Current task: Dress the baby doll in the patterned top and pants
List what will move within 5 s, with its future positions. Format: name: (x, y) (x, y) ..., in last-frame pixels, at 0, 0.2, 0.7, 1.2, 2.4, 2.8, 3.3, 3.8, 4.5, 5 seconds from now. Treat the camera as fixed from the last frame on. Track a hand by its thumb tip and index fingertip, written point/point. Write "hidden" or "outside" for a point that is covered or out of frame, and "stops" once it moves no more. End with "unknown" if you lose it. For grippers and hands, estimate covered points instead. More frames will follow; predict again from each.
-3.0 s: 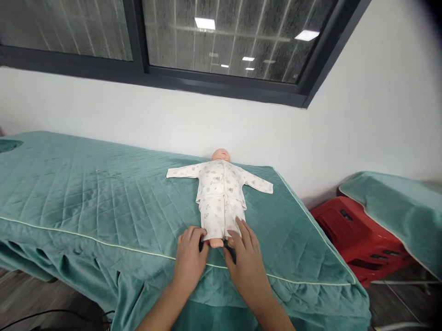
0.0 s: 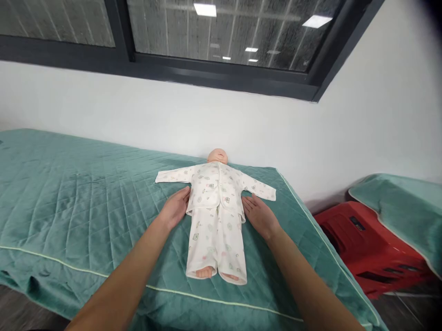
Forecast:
white patterned baby top: (216, 187) (217, 185) (219, 179) (221, 179) (219, 182) (219, 178) (220, 176) (221, 175) (220, 180) (220, 180)
white patterned baby pants: (217, 243) (217, 243) (217, 243) (217, 243) (217, 243) (217, 243) (217, 243) (217, 243) (217, 243) (218, 224)
left hand: (191, 188)/(195, 186) (200, 178)/(205, 179) (205, 171)/(208, 171) (205, 172)/(207, 171) (162, 168)/(162, 167) (188, 178)/(187, 172) (209, 197)/(211, 188) (212, 194)/(216, 193) (200, 188)/(204, 187) (193, 202)/(199, 201)
right hand: (252, 193)/(244, 196) (237, 184)/(230, 183) (237, 175)/(233, 172) (237, 174)/(233, 171) unknown

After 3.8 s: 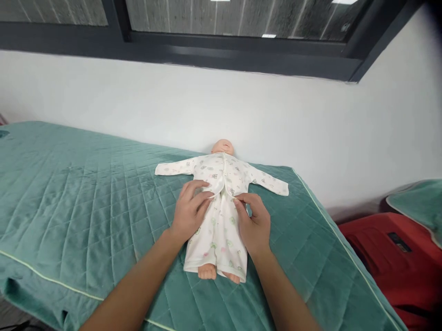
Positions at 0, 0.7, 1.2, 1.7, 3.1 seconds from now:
left hand: (208, 197)/(214, 195) (194, 188)/(200, 188) (186, 205)/(194, 204) (196, 270)/(198, 256) (195, 283)/(203, 278)
right hand: (238, 201)/(234, 202) (251, 200)/(246, 206) (252, 202)/(248, 207) (234, 283)/(230, 269) (227, 288)/(216, 271)

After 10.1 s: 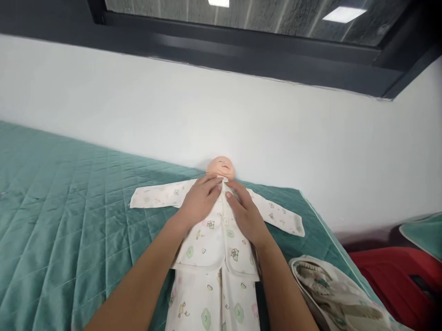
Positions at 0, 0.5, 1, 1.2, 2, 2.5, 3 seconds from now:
left hand: (220, 185)/(227, 179) (221, 186)/(229, 180) (223, 190)/(230, 192) (225, 192)/(230, 195) (231, 192)/(225, 203) (225, 217)/(225, 225) (227, 226)/(227, 222)
right hand: (229, 194)/(226, 184) (224, 195)/(223, 182) (225, 201)/(230, 186) (227, 211)/(232, 194) (229, 211)/(232, 198) (228, 222)/(233, 194) (225, 220)/(226, 201)

